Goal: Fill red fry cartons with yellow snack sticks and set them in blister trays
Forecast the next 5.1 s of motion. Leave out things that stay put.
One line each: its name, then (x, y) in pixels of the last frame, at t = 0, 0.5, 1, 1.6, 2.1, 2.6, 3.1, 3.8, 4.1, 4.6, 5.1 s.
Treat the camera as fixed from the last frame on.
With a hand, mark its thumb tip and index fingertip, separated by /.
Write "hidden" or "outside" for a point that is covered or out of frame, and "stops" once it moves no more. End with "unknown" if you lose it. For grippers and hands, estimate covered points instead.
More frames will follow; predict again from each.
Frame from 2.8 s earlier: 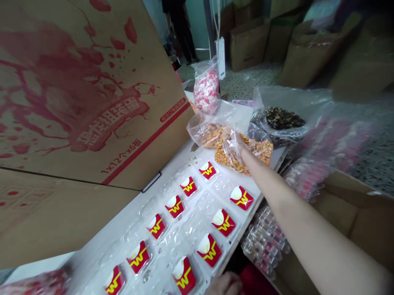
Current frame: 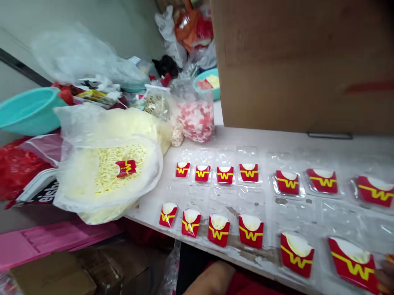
large plastic bag of yellow sticks: (112, 164) (112, 164) (104, 168) (113, 161) stops
handful of mini burger candies: hidden hidden outside outside (227, 257) (218, 218) (217, 203) (227, 208) (232, 205) (240, 208) (246, 210)
mini burger candy: hidden hidden hidden hidden (174, 178) (177, 165) (179, 157) stops
mini burger candy: hidden hidden hidden hidden hidden hidden (213, 194) (202, 166) (199, 158) stops

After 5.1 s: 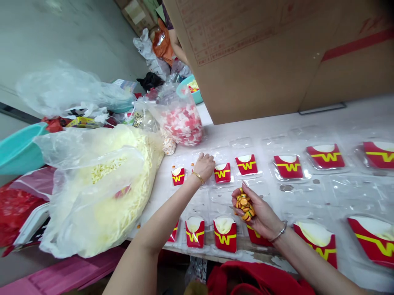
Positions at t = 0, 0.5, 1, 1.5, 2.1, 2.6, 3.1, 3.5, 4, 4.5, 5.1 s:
handful of mini burger candies: (245, 206) (261, 204) (290, 197) (299, 210) (327, 200) (327, 194) (345, 202) (361, 208) (389, 209) (393, 199) outside
mini burger candy: hidden (252, 177) (242, 158) (235, 146) stops
left hand: (213, 164)/(213, 167) (254, 177)/(253, 177) (239, 150)/(238, 153) (304, 194)/(298, 193) (276, 148)/(274, 151) (283, 164)/(294, 157) (296, 168)/(304, 161) (334, 180)/(340, 172) (323, 138)/(319, 139) (309, 136)/(307, 140) (383, 129)/(376, 128)
right hand: (244, 184)/(235, 195) (259, 179)/(250, 193) (288, 177)/(280, 186) (299, 180)/(288, 196) (328, 179)/(317, 187) (331, 175)/(318, 183) (352, 181)/(336, 189) (371, 184)/(346, 192) outside/(373, 189) outside/(373, 180) outside

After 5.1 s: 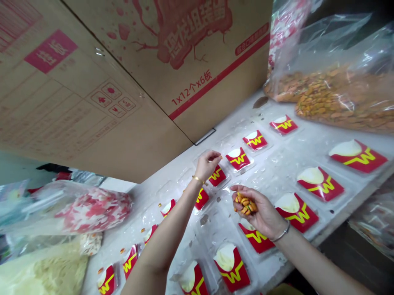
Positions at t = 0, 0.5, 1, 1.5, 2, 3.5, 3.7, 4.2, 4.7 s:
handful of mini burger candies: (245, 203) (255, 190) (262, 180) (278, 172) (280, 166) (332, 169) (335, 173) (370, 183) (358, 184)
mini burger candy: hidden hidden hidden (240, 132) hidden (267, 117) stops
mini burger candy: hidden hidden hidden hidden hidden (304, 157) (312, 160) (318, 155) (322, 150)
left hand: (222, 158)/(221, 156) (223, 153)/(225, 156) (258, 170)/(256, 172) (244, 132)/(242, 134) (245, 133)/(250, 131) (320, 146)/(317, 146) (336, 154)/(322, 155) (325, 144)/(345, 137) (348, 163)/(357, 152)
right hand: (240, 192)/(235, 189) (251, 176)/(251, 180) (263, 165)/(261, 171) (281, 154)/(272, 160) (287, 147)/(271, 155) (332, 149)/(323, 152) (341, 153)/(329, 154) (373, 168)/(363, 171) (370, 169)/(355, 173)

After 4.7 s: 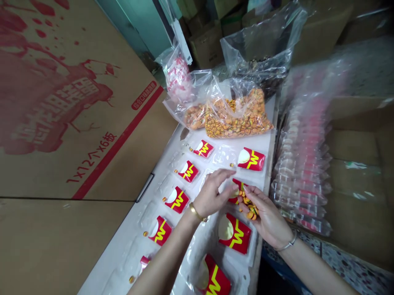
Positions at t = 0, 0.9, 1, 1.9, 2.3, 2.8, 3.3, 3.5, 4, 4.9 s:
handful of mini burger candies: (247, 205) (249, 237) (248, 235) outside (253, 290) outside outside outside outside outside
mini burger candy: hidden hidden hidden (212, 248) (217, 242) (223, 236) stops
mini burger candy: hidden hidden hidden hidden hidden hidden outside outside (193, 291) (200, 281)
left hand: (237, 187)/(240, 174) (222, 204)/(224, 199) (222, 206)/(223, 198) (211, 265)/(212, 263) (218, 250)/(218, 253) outside outside outside outside/(191, 281) outside
right hand: (248, 189)/(245, 193) (246, 210)/(236, 218) (245, 209)/(234, 217) (236, 271)/outside (242, 250)/(239, 264) outside/(226, 294) outside outside outside outside

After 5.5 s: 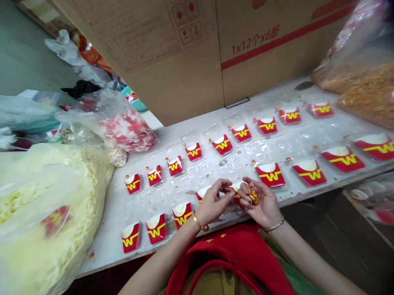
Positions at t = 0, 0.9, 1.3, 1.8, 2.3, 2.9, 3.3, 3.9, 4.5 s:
handful of mini burger candies: (252, 197) (215, 208) (214, 207) (198, 222) (186, 234) (180, 235) (158, 247) (157, 252) (146, 258)
left hand: (233, 193)/(234, 186) (193, 190)/(194, 190) (191, 198)/(197, 187) (172, 213)/(178, 209) (164, 213)/(170, 199) (171, 230)/(173, 219) (146, 242)/(152, 239) (141, 226)/(144, 225) (143, 252)/(148, 248)
right hand: (253, 183)/(246, 180) (209, 199)/(209, 200) (209, 196)/(211, 193) (188, 208)/(188, 211) (174, 221)/(181, 226) (170, 224)/(179, 223) (142, 238)/(154, 235) (144, 245)/(148, 243) (130, 248)/(140, 233)

